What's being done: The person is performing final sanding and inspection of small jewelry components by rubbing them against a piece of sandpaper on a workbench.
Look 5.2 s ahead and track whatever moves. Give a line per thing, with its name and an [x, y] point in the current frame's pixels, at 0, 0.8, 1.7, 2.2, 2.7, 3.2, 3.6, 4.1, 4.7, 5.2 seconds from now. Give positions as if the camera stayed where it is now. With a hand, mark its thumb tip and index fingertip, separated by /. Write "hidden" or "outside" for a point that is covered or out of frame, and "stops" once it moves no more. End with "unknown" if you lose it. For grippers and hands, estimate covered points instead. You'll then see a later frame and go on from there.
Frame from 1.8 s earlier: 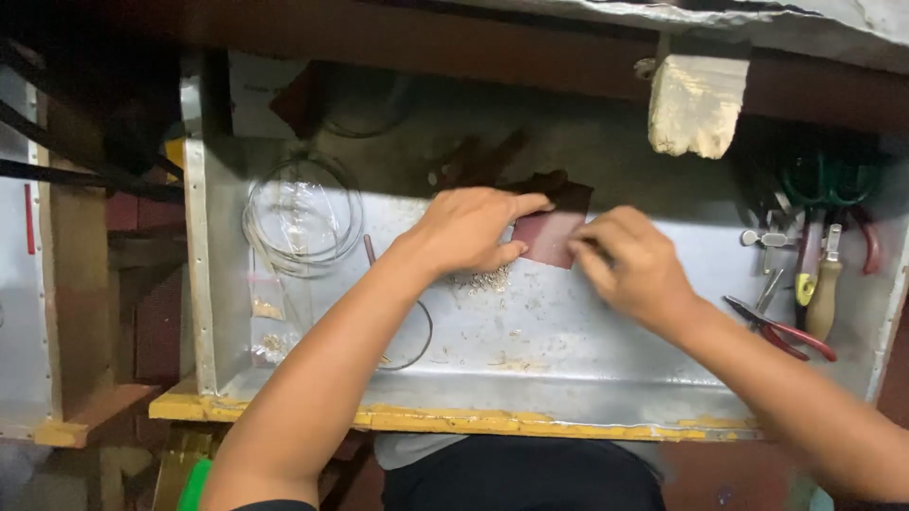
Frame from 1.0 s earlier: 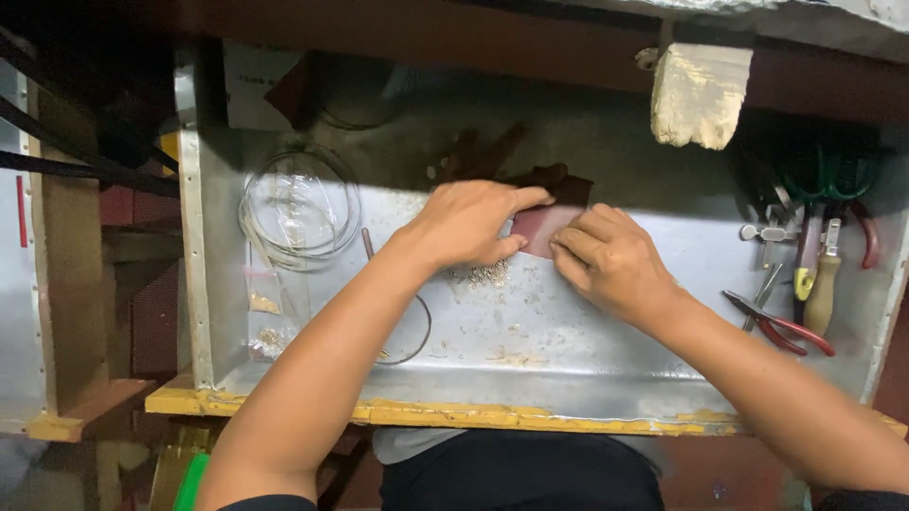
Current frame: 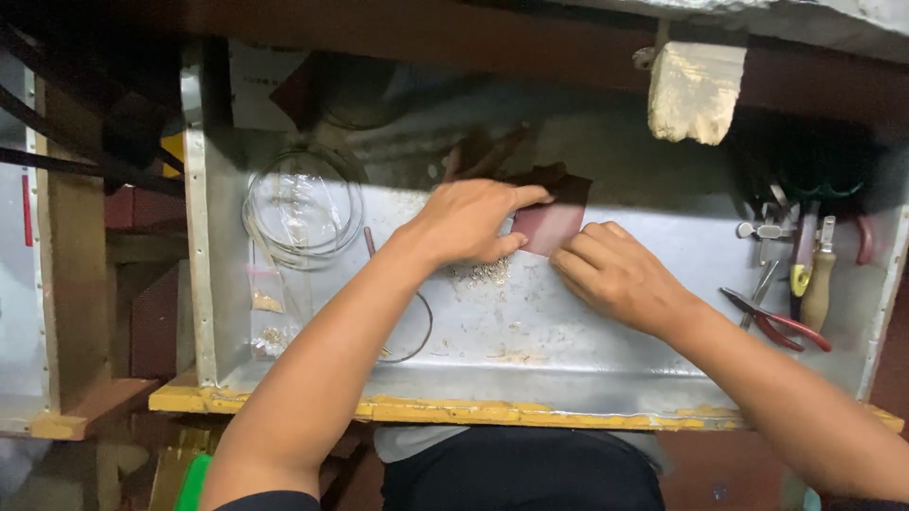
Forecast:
tiny silver jewelry piece: hidden hidden [545, 230] [556, 229] [543, 230] [553, 224] [562, 220] [562, 221] hidden hidden
right hand: [561, 261]/[559, 260] [508, 306]/[510, 301] [545, 232]/[554, 231] [560, 228]/[565, 228] [544, 230]/[554, 234] [530, 248]/[537, 248] [591, 221]/[598, 222] [567, 242]/[573, 246] [560, 251]/[552, 251] [560, 247]/[552, 240]

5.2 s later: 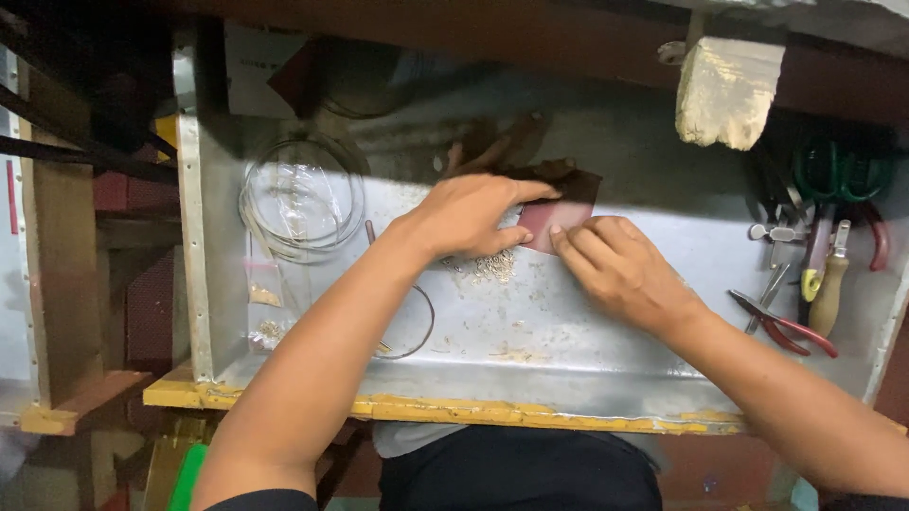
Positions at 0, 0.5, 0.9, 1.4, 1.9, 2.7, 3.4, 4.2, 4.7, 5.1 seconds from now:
left hand: [530, 234]/[552, 189] [527, 236]/[551, 190] [528, 236]/[553, 189] [526, 235]/[549, 189] [526, 234]/[544, 184] [524, 235]/[544, 184] [526, 236]/[545, 184] [528, 235]/[545, 184] [533, 239]/[559, 206] [548, 251]/[579, 200]
right hand: [568, 245]/[559, 238] [564, 253]/[564, 251] [579, 219]/[582, 218] [578, 234]/[578, 232] [549, 265]/[557, 261] [558, 232]/[570, 238] [573, 249]/[579, 249] [582, 246]/[585, 247] [583, 253]/[581, 251] [572, 283]/[575, 265]

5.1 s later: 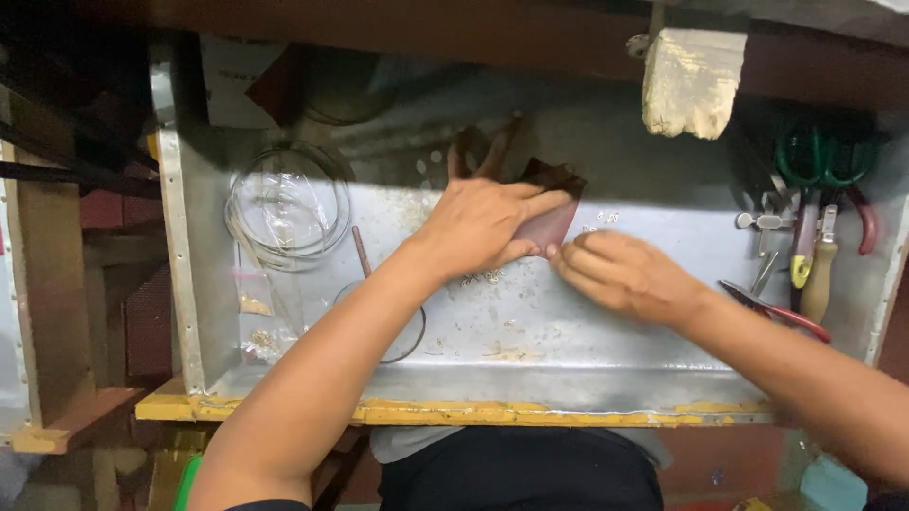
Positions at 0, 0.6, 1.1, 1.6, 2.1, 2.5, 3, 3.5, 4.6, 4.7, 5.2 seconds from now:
reddish-brown sandpaper piece: [547, 216] [546, 214] [547, 215] [546, 213] [546, 213] [550, 213] [547, 182] [547, 181] [536, 198] stops
left hand: [535, 249]/[564, 197] [534, 251]/[562, 205] [534, 251]/[560, 206] [532, 247]/[559, 203] [534, 249]/[557, 205] [536, 252]/[566, 201] [545, 197]/[544, 190] [542, 196]/[541, 189] [520, 232]/[534, 181] stops
right hand: [560, 280]/[564, 262] [565, 281]/[561, 266] [566, 284]/[563, 270] [570, 272]/[564, 262] [569, 270]/[565, 260] [591, 222]/[584, 220] [613, 217]/[617, 217] [593, 235]/[572, 228] [579, 265]/[580, 261] [550, 276]/[554, 275] [532, 267]/[534, 265]

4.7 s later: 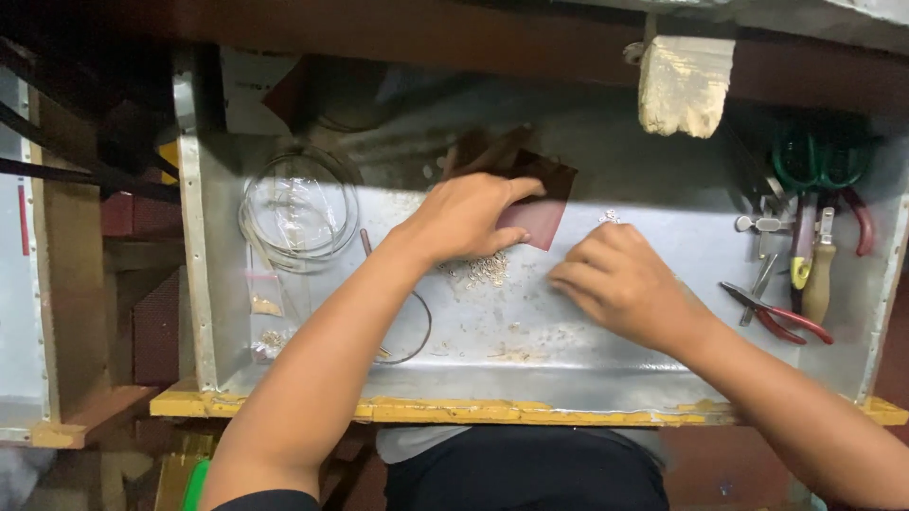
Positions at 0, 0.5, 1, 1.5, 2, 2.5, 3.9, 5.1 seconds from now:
tiny silver jewelry piece: hidden hidden [548, 244] [545, 247] [543, 249] [541, 252] hidden [536, 266]
right hand: [551, 278]/[555, 277] [534, 270]/[535, 267] [555, 238]/[561, 242] [555, 258]/[556, 255] [566, 245]/[565, 236] [568, 245]/[566, 233] [540, 255]/[549, 257] [542, 257]/[541, 259]

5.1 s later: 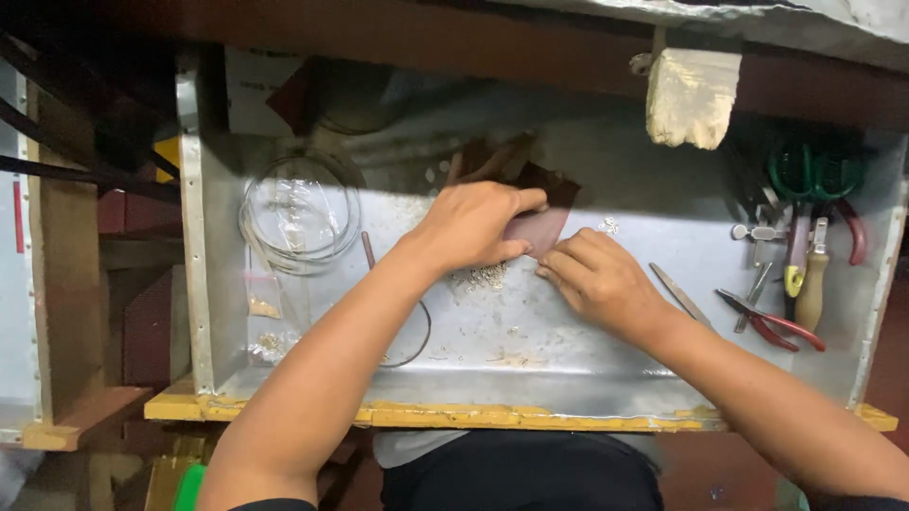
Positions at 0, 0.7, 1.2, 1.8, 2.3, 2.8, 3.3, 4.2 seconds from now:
tiny silver jewelry piece: [537, 271] [545, 248] [540, 246] [555, 243] hidden hidden hidden hidden
right hand: [543, 262]/[542, 265] [545, 245]/[547, 247] [544, 246]/[549, 245] [559, 243]/[563, 243] [547, 246]/[554, 250] [557, 229]/[566, 232] [542, 261]/[547, 264] [548, 257]/[554, 259]

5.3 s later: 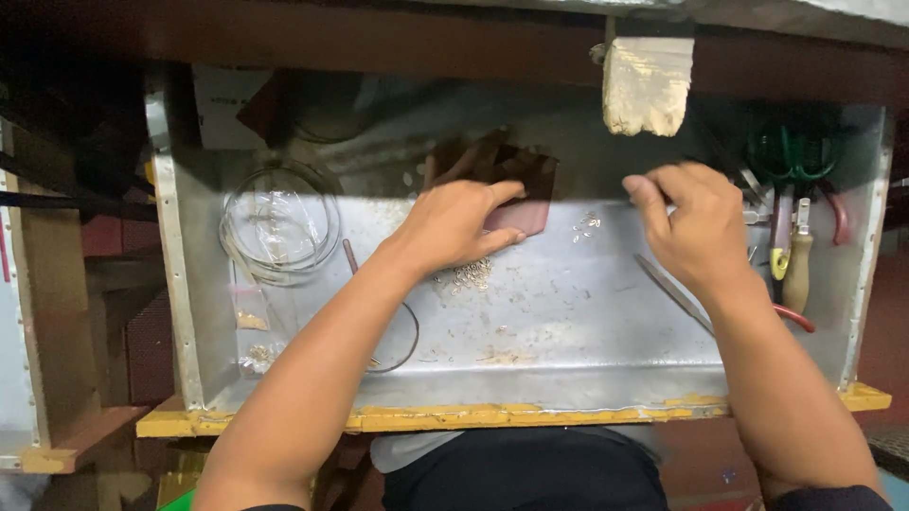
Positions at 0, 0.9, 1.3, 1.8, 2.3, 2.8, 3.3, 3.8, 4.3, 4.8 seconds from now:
reddish-brown sandpaper piece: [521, 199] [517, 190] [517, 195] [535, 196] [559, 206] [547, 188] [519, 179] [506, 174] [515, 189] [521, 198]
left hand: [516, 238]/[519, 192] [503, 229]/[505, 180] [501, 242]/[507, 174] [538, 212]/[559, 181] [567, 226]/[572, 173] [530, 190]/[536, 193] [512, 162]/[509, 165] [481, 192]/[472, 190] [496, 221]/[497, 191] [512, 238]/[518, 191]
right hand: [635, 182]/[644, 198] [531, 243]/[547, 241] [541, 227]/[555, 202] [569, 264]/[578, 178] [572, 220]/[572, 211] [578, 239]/[630, 132] [535, 259]/[538, 251] [487, 296]/[489, 291] [527, 260]/[522, 254] [538, 233]/[539, 237]

